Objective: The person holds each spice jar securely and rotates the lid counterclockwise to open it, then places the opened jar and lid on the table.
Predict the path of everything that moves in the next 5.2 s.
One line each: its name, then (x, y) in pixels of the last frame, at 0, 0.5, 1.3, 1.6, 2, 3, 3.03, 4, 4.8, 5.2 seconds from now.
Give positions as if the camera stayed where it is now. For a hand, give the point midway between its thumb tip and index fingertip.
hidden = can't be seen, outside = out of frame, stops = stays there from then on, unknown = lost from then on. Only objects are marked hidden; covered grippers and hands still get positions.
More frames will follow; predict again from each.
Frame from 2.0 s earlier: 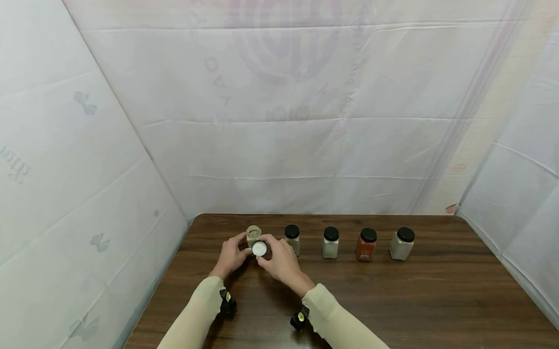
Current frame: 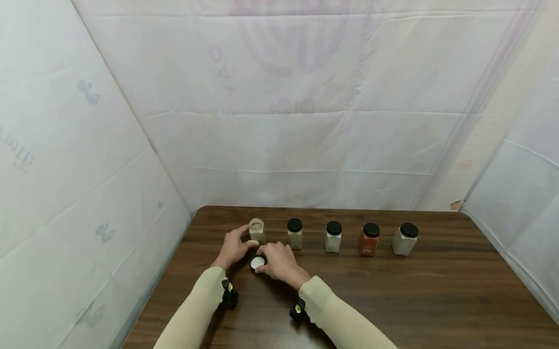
right hand: (248, 265) (246, 267) (247, 269) (246, 269) (246, 269) (247, 265) (247, 264) (256, 255) (262, 249) (263, 250)

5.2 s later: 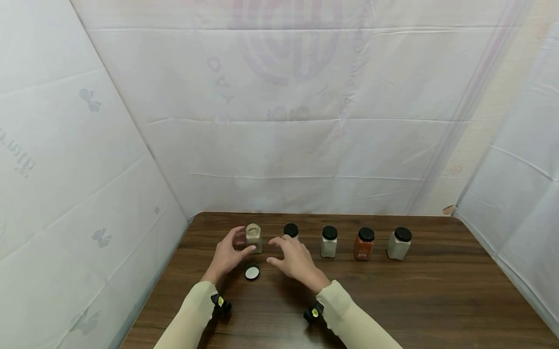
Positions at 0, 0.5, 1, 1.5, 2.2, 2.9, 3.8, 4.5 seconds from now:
left hand: (242, 238) (239, 239) (239, 243) (243, 246) (257, 248) (267, 244) (279, 239) (280, 239)
right hand: (260, 254) (267, 253) (275, 251) (280, 248) (286, 241) (289, 234) (288, 230) (288, 230)

